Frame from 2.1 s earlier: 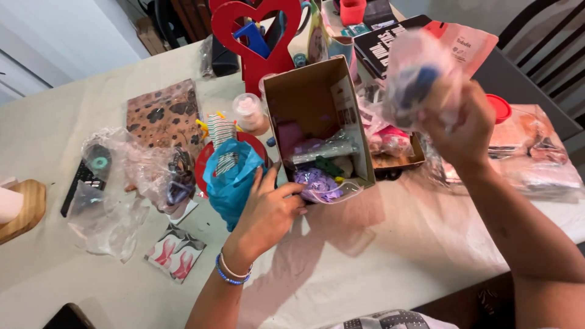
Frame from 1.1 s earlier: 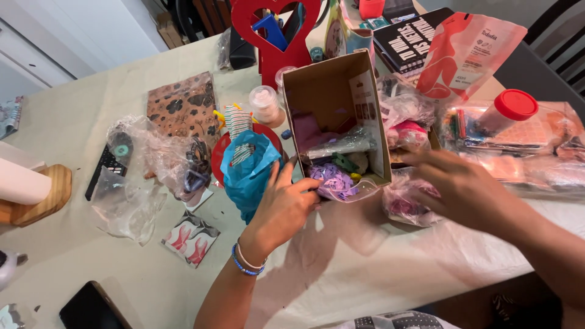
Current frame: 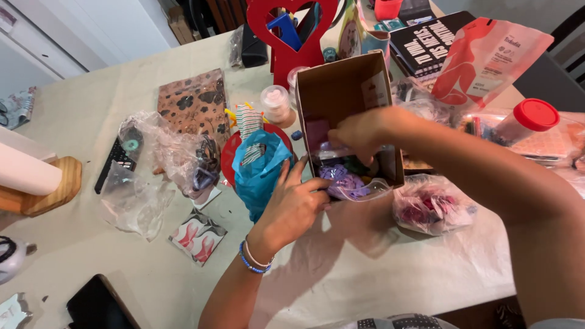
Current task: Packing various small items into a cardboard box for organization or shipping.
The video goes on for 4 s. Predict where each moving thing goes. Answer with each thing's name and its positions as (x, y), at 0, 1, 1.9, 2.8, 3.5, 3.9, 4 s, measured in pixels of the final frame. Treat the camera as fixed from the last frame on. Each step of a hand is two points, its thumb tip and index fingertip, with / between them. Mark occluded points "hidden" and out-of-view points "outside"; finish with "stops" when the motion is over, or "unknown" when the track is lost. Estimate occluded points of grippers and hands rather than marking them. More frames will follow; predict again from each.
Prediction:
brown cardboard box: (349, 123) (348, 120) (340, 115) (342, 125) stops
zip bag of purple pieces: (350, 184) (350, 184) (350, 184) (345, 103) (341, 104) (339, 117) (341, 120)
shiny silver and black packet: (336, 150) (330, 141) (330, 119) (328, 107) stops
left hand: (332, 207)/(326, 202) (332, 205)/(325, 201) (329, 181)/(322, 177) (307, 144)/(291, 118) (335, 107)/(320, 83) (337, 98)/(331, 90) (331, 101)/(327, 100)
right hand: (370, 162)/(337, 144) (348, 150)/(339, 135) (331, 108)/(338, 102) (344, 77)/(340, 71) (344, 77)/(340, 72) (345, 97)/(346, 93) (345, 100)/(344, 96)

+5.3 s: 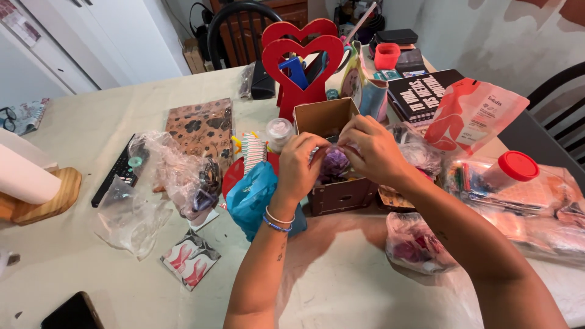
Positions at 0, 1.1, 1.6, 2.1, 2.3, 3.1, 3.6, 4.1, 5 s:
left hand: (328, 147)/(329, 148) (325, 147)/(324, 152) (329, 148)/(325, 142) (331, 147)/(330, 151) (331, 147)/(329, 151) (336, 150)/(333, 151) (339, 155)/(337, 156) (327, 149)/(325, 151) (337, 151)/(335, 150)
right hand: (341, 146)/(340, 145) (366, 140)/(368, 140) (366, 137)/(367, 135) (357, 145)/(358, 128) (359, 142)/(362, 118) (352, 150)/(356, 122) (349, 153)/(352, 134) (363, 143)/(367, 125) (348, 154)/(350, 127)

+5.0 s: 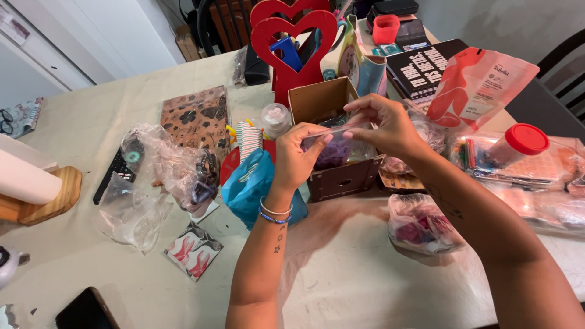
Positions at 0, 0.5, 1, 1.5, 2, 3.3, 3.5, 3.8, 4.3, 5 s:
zip bag of purple pieces: (335, 148) (334, 145) (334, 146) (337, 151) (338, 150) (340, 152) (340, 153) (336, 149) (328, 122) (324, 121)
left hand: (332, 134)/(330, 134) (312, 123)/(314, 125) (317, 126)/(320, 128) (329, 134)/(329, 138) (332, 135)/(332, 137) (338, 140)/(338, 142) (337, 139)/(335, 143) (319, 131)/(314, 139) (299, 123)/(298, 123) (290, 134)/(287, 131)
right hand: (344, 137)/(345, 108) (348, 125)/(352, 102) (342, 128)/(340, 123) (339, 138)/(343, 119) (344, 140)/(353, 117) (351, 144)/(356, 137) (353, 145)/(363, 143) (368, 136)/(380, 135) (337, 124)/(337, 123) (319, 106)/(323, 102)

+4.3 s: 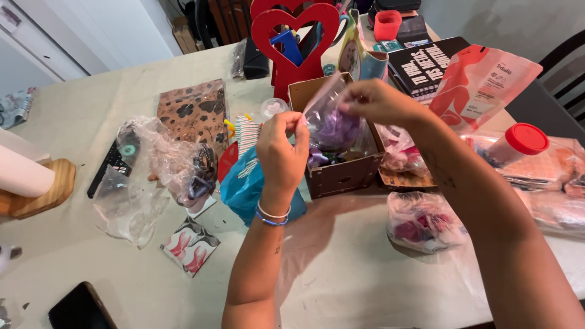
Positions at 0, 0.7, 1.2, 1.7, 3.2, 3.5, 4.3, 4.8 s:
zip bag of purple pieces: (331, 117) (324, 116) (321, 119) (318, 99) (321, 124) (324, 129) (316, 116) (323, 106)
left hand: (301, 118)/(301, 118) (292, 129)/(289, 126) (293, 128)/(290, 126) (304, 142)/(300, 134) (317, 135)/(307, 94) (313, 137)/(309, 115) (315, 127)/(296, 100) (325, 162)/(310, 145)
right hand: (339, 119)/(339, 119) (319, 101)/(324, 98) (308, 115)/(311, 104) (325, 85)/(319, 97) (320, 97)/(316, 89) (323, 108)/(320, 103) (321, 102)/(317, 101) (325, 98)/(330, 99)

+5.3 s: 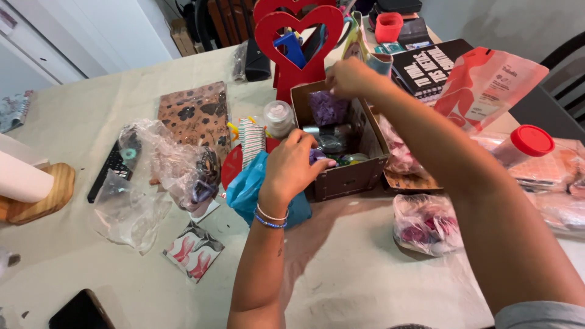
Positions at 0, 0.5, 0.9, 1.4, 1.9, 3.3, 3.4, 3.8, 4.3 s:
plastic bag of black, gray and white hair ties: hidden (405, 130) (419, 109) (416, 113) (407, 160) (334, 103) (331, 87) (315, 130) (316, 134)
left hand: (332, 163)/(314, 148) (327, 154)/(313, 144) (326, 153)/(314, 141) (383, 170)/(365, 123) (410, 215)/(391, 157) (322, 131)/(310, 133) (319, 145)/(309, 130) (317, 181)/(313, 176) (321, 182)/(315, 175)
right hand: (329, 90)/(327, 87) (406, 144)/(390, 107) (442, 84)/(436, 97) (507, 21)/(505, 27) (446, 85)/(391, 15) (309, 130)/(324, 74) (307, 122)/(317, 71) (321, 129)/(306, 115) (323, 140)/(323, 135)

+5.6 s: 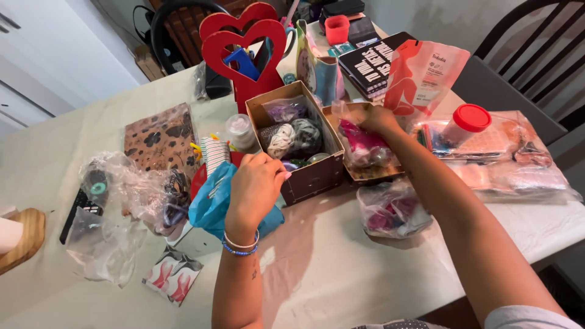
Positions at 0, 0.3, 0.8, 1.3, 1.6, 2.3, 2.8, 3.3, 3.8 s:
plastic bag with magenta label: (364, 142) (367, 133) (352, 135) (326, 128) (338, 145) (350, 151) (352, 157) (347, 153) (356, 172)
left hand: (288, 174)/(281, 176) (289, 171)/(282, 168) (335, 172)/(310, 124) (341, 175)/(329, 148) (336, 183)/(326, 151) (337, 183)/(327, 155) (333, 186)/(328, 155) (330, 182)/(324, 148) (325, 172)/(329, 163)
right hand: (356, 126)/(368, 116) (369, 99)/(368, 102) (387, 35)/(383, 47) (379, 46)/(364, 27) (340, 97)/(345, 84) (392, 118)/(410, 128) (390, 154)/(392, 138) (396, 152)/(374, 140) (411, 142)/(385, 126)

